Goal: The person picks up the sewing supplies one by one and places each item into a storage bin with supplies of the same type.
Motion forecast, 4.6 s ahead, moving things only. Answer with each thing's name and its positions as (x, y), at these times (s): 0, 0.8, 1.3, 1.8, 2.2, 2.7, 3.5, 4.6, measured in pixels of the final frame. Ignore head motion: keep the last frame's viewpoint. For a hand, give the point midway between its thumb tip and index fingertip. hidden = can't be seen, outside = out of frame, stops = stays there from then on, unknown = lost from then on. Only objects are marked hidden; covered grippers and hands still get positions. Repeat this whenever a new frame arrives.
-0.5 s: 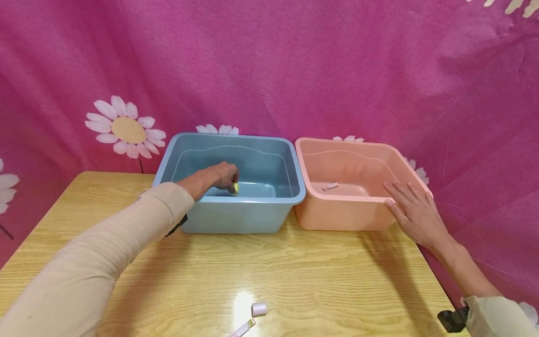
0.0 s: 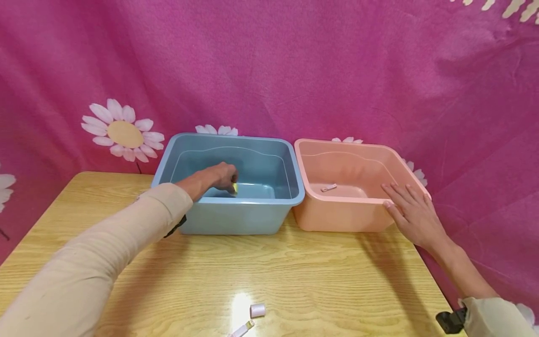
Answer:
yellow thread spool: (234, 188) (223, 193) stops
left hand: (240, 187) (242, 184) (249, 176) (254, 169) (258, 170) (263, 186) (274, 227) (277, 275)

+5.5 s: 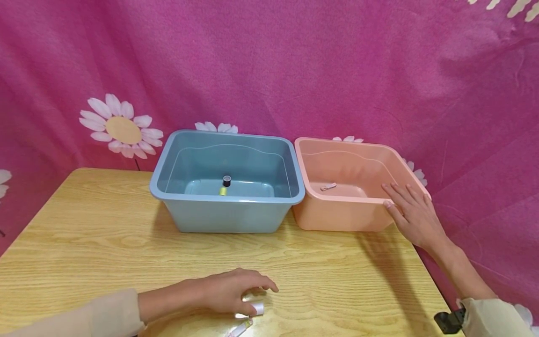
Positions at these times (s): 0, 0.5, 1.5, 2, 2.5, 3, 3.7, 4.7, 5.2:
white thread spool: (257, 309) (257, 309) (257, 309) (255, 305) (256, 294) (250, 283) (249, 265) (243, 231) (241, 213)
left hand: (272, 296) (269, 299) (263, 306) (260, 302) (262, 292) (256, 281) (254, 263) (250, 231) (246, 214)

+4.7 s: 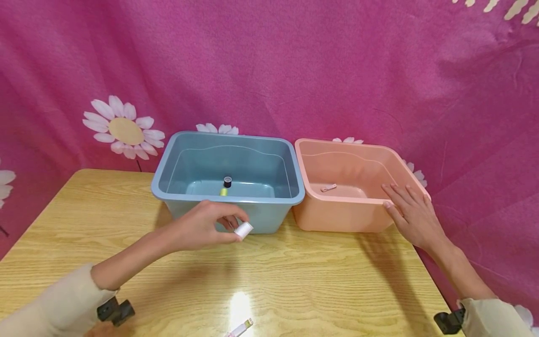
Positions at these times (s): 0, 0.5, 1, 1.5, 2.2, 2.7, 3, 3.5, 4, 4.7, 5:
white thread spool: (243, 230) (241, 213) (238, 195) (234, 184) (234, 173) (235, 166) (239, 164) (243, 161) (245, 166) (246, 169) (246, 172)
left hand: (250, 231) (246, 214) (243, 197) (239, 186) (240, 175) (242, 169) (245, 166) (248, 164) (251, 169) (252, 172) (252, 174)

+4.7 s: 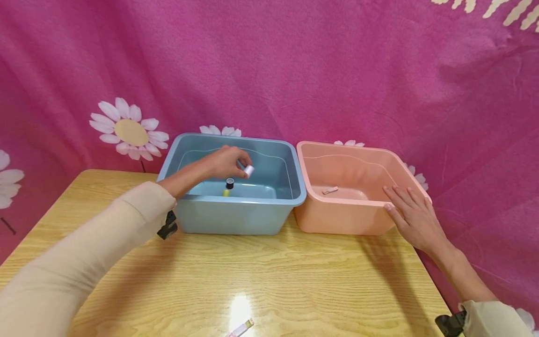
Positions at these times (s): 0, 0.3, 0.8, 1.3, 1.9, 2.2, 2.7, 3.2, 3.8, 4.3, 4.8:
white thread spool: (248, 170) (249, 173) (248, 174) (247, 177) (246, 179) (245, 181) (241, 185) (240, 186) (239, 186) (239, 194) (239, 194)
left hand: (254, 173) (254, 175) (253, 177) (251, 180) (251, 182) (250, 183) (248, 187) (245, 187) (245, 186) (245, 185) (249, 178)

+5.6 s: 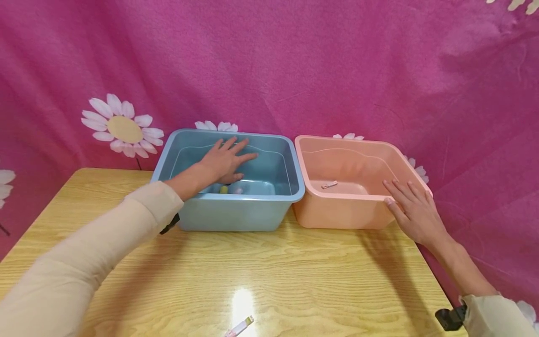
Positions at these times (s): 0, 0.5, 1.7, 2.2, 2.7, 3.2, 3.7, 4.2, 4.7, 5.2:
left hand: (255, 166) (251, 162) (223, 176) (217, 179) (210, 181) stops
right hand: (382, 191) (383, 191) (382, 191) (382, 191) (382, 191) (383, 191) (376, 192) (320, 230) (275, 280) (260, 300)

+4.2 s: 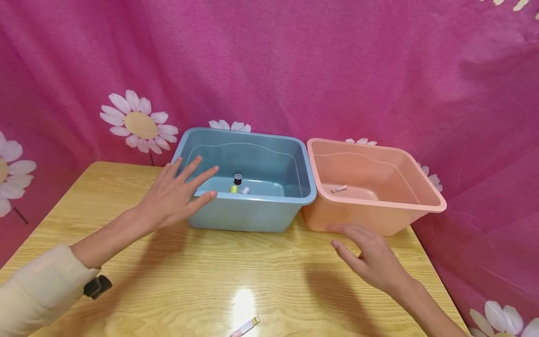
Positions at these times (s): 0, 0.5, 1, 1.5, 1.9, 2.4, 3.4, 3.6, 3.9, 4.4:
pink and white clipper: (246, 327) (246, 327) (246, 327) (246, 327) (246, 327) (246, 325) (246, 314) (248, 306) (256, 290) (275, 258)
right hand: (331, 234) (283, 282) (267, 300) (255, 309) (250, 317) (250, 316) (253, 304) (257, 297) (264, 283) (283, 255)

